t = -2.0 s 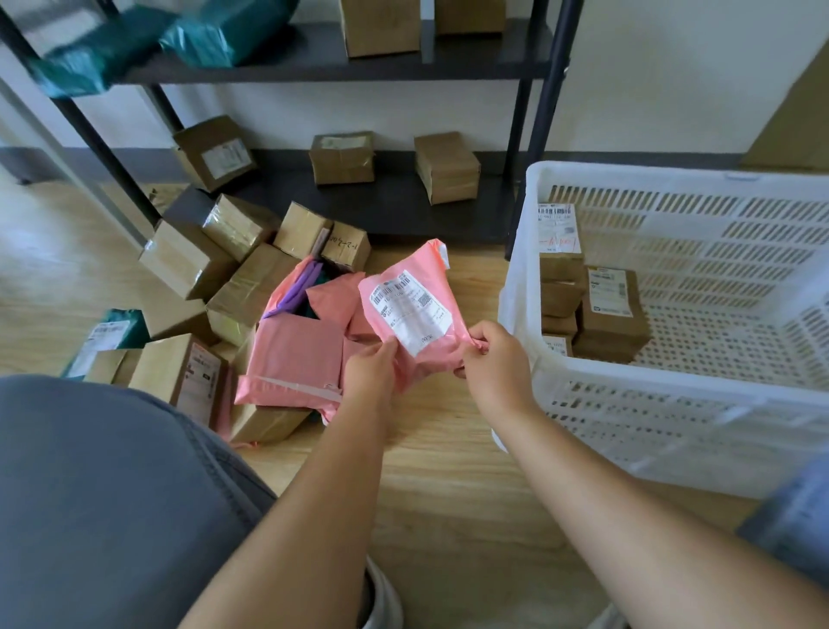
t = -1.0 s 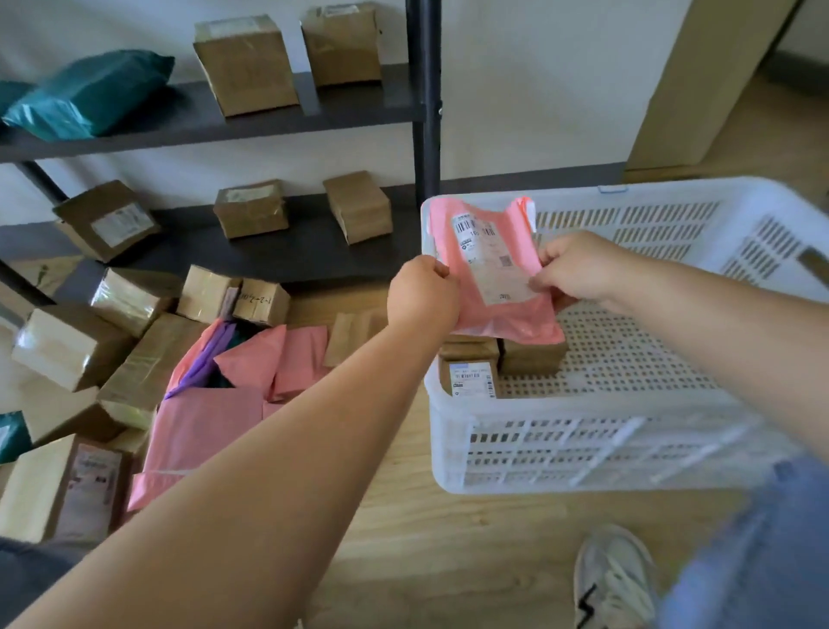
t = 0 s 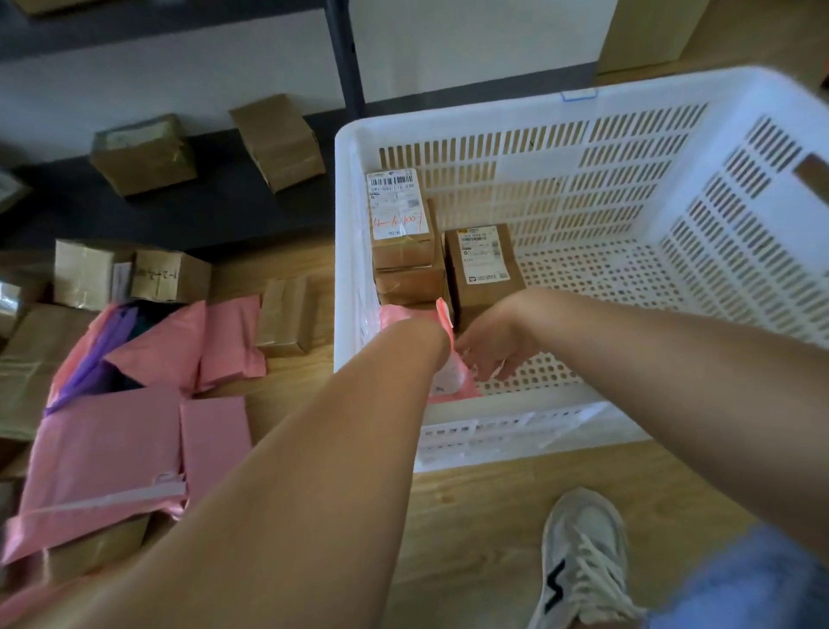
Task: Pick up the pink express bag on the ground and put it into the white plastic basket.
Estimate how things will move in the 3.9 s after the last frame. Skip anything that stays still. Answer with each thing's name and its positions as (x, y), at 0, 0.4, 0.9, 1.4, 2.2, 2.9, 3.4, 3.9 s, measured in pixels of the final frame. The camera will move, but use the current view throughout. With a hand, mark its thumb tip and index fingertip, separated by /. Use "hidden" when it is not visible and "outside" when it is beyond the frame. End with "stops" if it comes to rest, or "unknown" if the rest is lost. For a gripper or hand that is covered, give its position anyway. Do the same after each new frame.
pink express bag with white label: (443, 366) (441, 361) (426, 346) stops
wide pink express bag: (104, 467) (104, 467) (104, 467) (104, 467) (107, 453) (136, 382) (180, 268) (130, 276)
left hand: (430, 358)/(419, 345) (424, 345)/(418, 330) (300, 277)/(307, 227) (23, 510)/(29, 462) (13, 505)/(37, 497) (71, 325)/(87, 336) (110, 357)/(120, 361) (124, 348)/(122, 348)
right hand: (485, 379)/(460, 367) (494, 327)/(472, 310) (403, 201)/(385, 184) (166, 381)/(141, 359) (177, 443)/(172, 422) (106, 412)/(156, 392) (231, 301)/(246, 285) (201, 345)/(229, 319)

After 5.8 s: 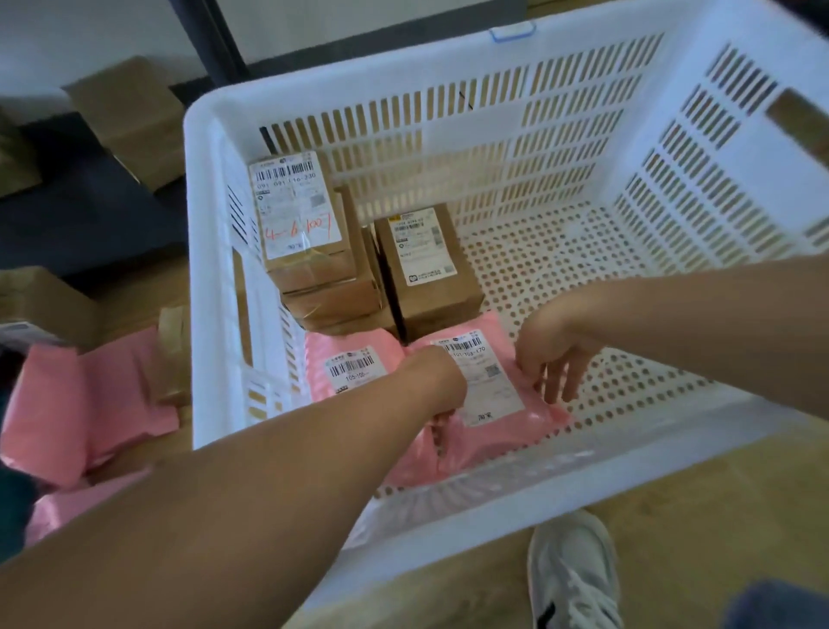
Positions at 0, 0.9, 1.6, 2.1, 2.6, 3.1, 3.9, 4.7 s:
wide pink express bag: (490, 389) (462, 373) stops
pink express bag with orange writing: (78, 506) (78, 506) (78, 506) (78, 506) (135, 552) (66, 511) outside outside
left hand: (458, 393)/(451, 393) (374, 309)/(391, 295) outside (51, 603)/(57, 608) (78, 611)/(92, 594) outside outside outside
right hand: (537, 381)/(532, 392) (480, 311)/(459, 306) outside (149, 549)/(130, 540) (186, 521)/(168, 513) (42, 553)/(20, 515) outside outside

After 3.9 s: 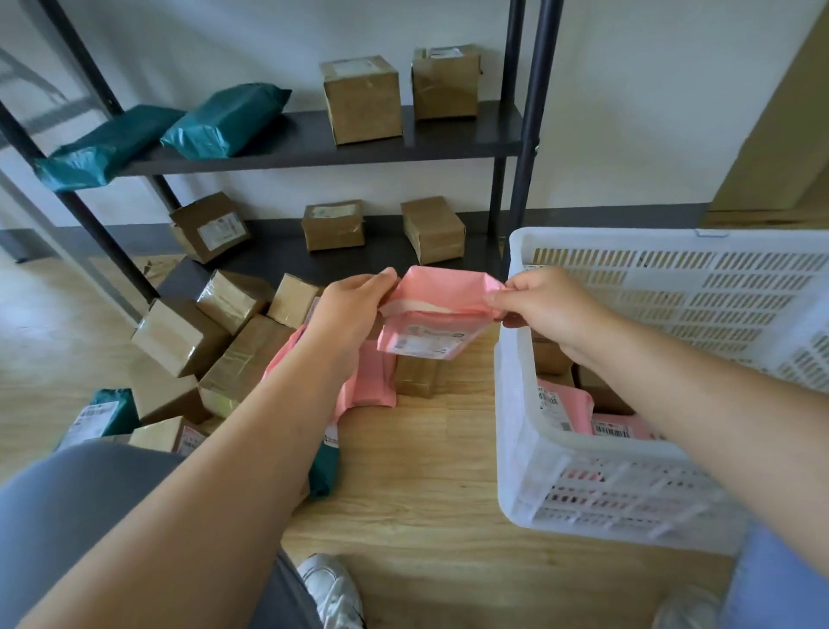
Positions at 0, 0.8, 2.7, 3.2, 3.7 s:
pink express bag with orange writing: (438, 313) (437, 325) (601, 375) (565, 391) (571, 391)
left hand: (392, 268)/(398, 282) (427, 281)/(419, 292) unknown
right hand: (487, 301)/(492, 318) (475, 282)/(470, 250) (647, 411)/(628, 404) (601, 433)/(588, 429) (604, 411)/(609, 408)

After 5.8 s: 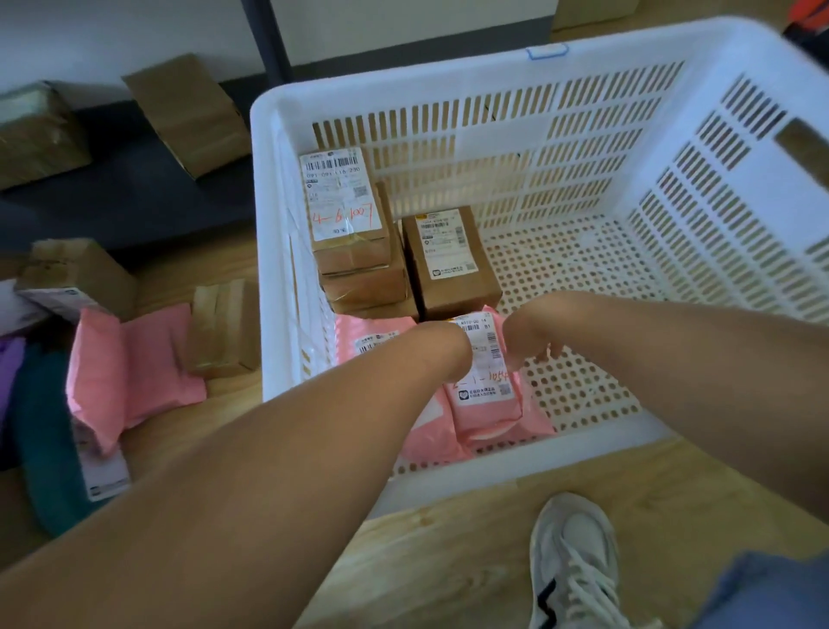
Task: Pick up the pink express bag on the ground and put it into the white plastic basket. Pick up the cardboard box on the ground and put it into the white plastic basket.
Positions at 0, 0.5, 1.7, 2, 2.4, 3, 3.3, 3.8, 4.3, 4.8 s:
left hand: (449, 355)/(443, 357) (370, 290)/(392, 273) outside outside outside outside outside outside outside outside
right hand: (508, 365)/(510, 350) (458, 257)/(453, 260) (26, 578)/(65, 535) outside/(53, 533) outside/(17, 555) outside/(37, 486) outside/(14, 459) outside/(28, 395) outside outside/(142, 125)

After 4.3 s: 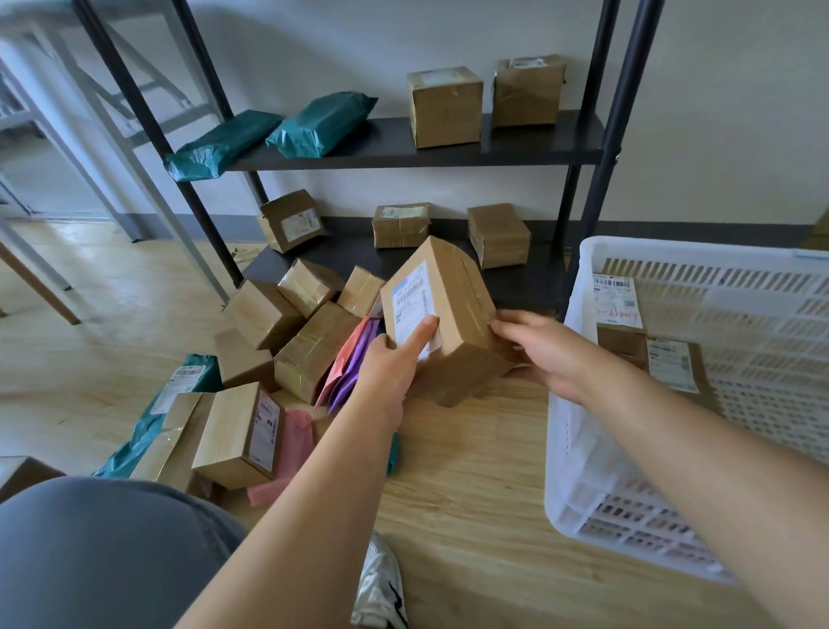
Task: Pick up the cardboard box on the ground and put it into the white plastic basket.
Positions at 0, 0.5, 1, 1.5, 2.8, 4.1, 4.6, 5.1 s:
cardboard box with blue-marked label: (444, 320) (590, 236) (771, 268) (798, 360) (757, 390) stops
cardboard box with red-marked label: (238, 434) (238, 434) hidden hidden hidden (248, 433) (287, 408) (396, 306)
left hand: (437, 312)/(407, 332) (559, 257)/(529, 233) (742, 278)/(712, 259) (772, 371)/(762, 362) (677, 301)/(687, 275) (197, 447)/(190, 442) (262, 420)/(249, 416) (375, 332)/(369, 318)
right hand: (488, 323)/(484, 317) (644, 210)/(609, 248) (805, 255)/(779, 297) (822, 366)/(820, 378) (725, 316)/(720, 300) (262, 438)/(274, 428) (305, 423)/(297, 424) (419, 309)/(418, 305)

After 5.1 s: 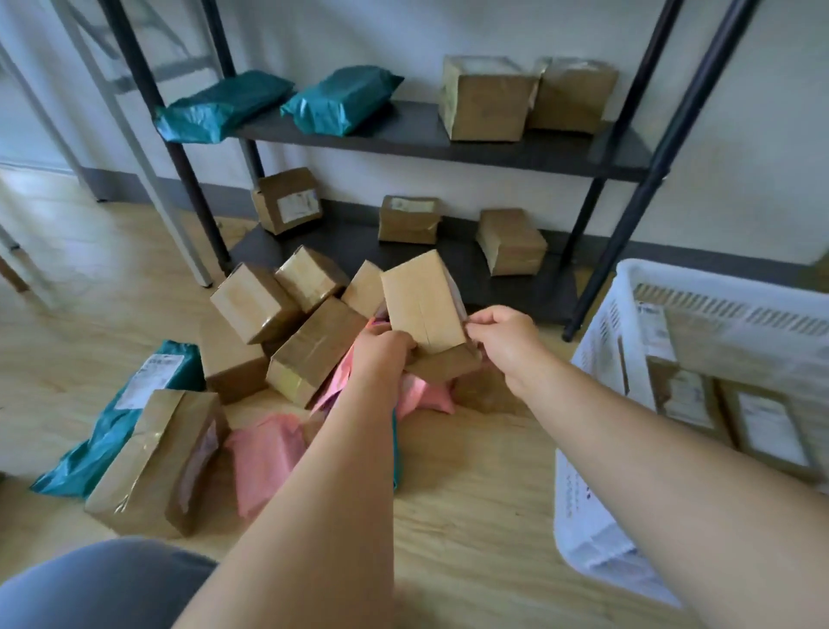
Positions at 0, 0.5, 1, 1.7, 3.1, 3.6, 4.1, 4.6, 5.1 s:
cardboard box with red-marked label: (429, 315) (628, 233) (655, 243) (774, 292) (741, 377) (726, 392) (726, 392) hidden hidden
cardboard box with shiny tape: (158, 460) (158, 460) (158, 460) (158, 460) (158, 460) (158, 460) (158, 460) (158, 460) (169, 440)
left hand: (409, 344)/(401, 327) (566, 265)/(554, 240) (605, 249)/(569, 265) (759, 299)/(700, 303) (709, 406)/(714, 405) (638, 325)/(640, 277) (350, 388)/(338, 368) (160, 459)/(148, 444) (192, 470)/(127, 442)
right hand: (465, 325)/(462, 319) (648, 275)/(640, 275) (679, 293)/(683, 262) (798, 332)/(780, 325) unknown

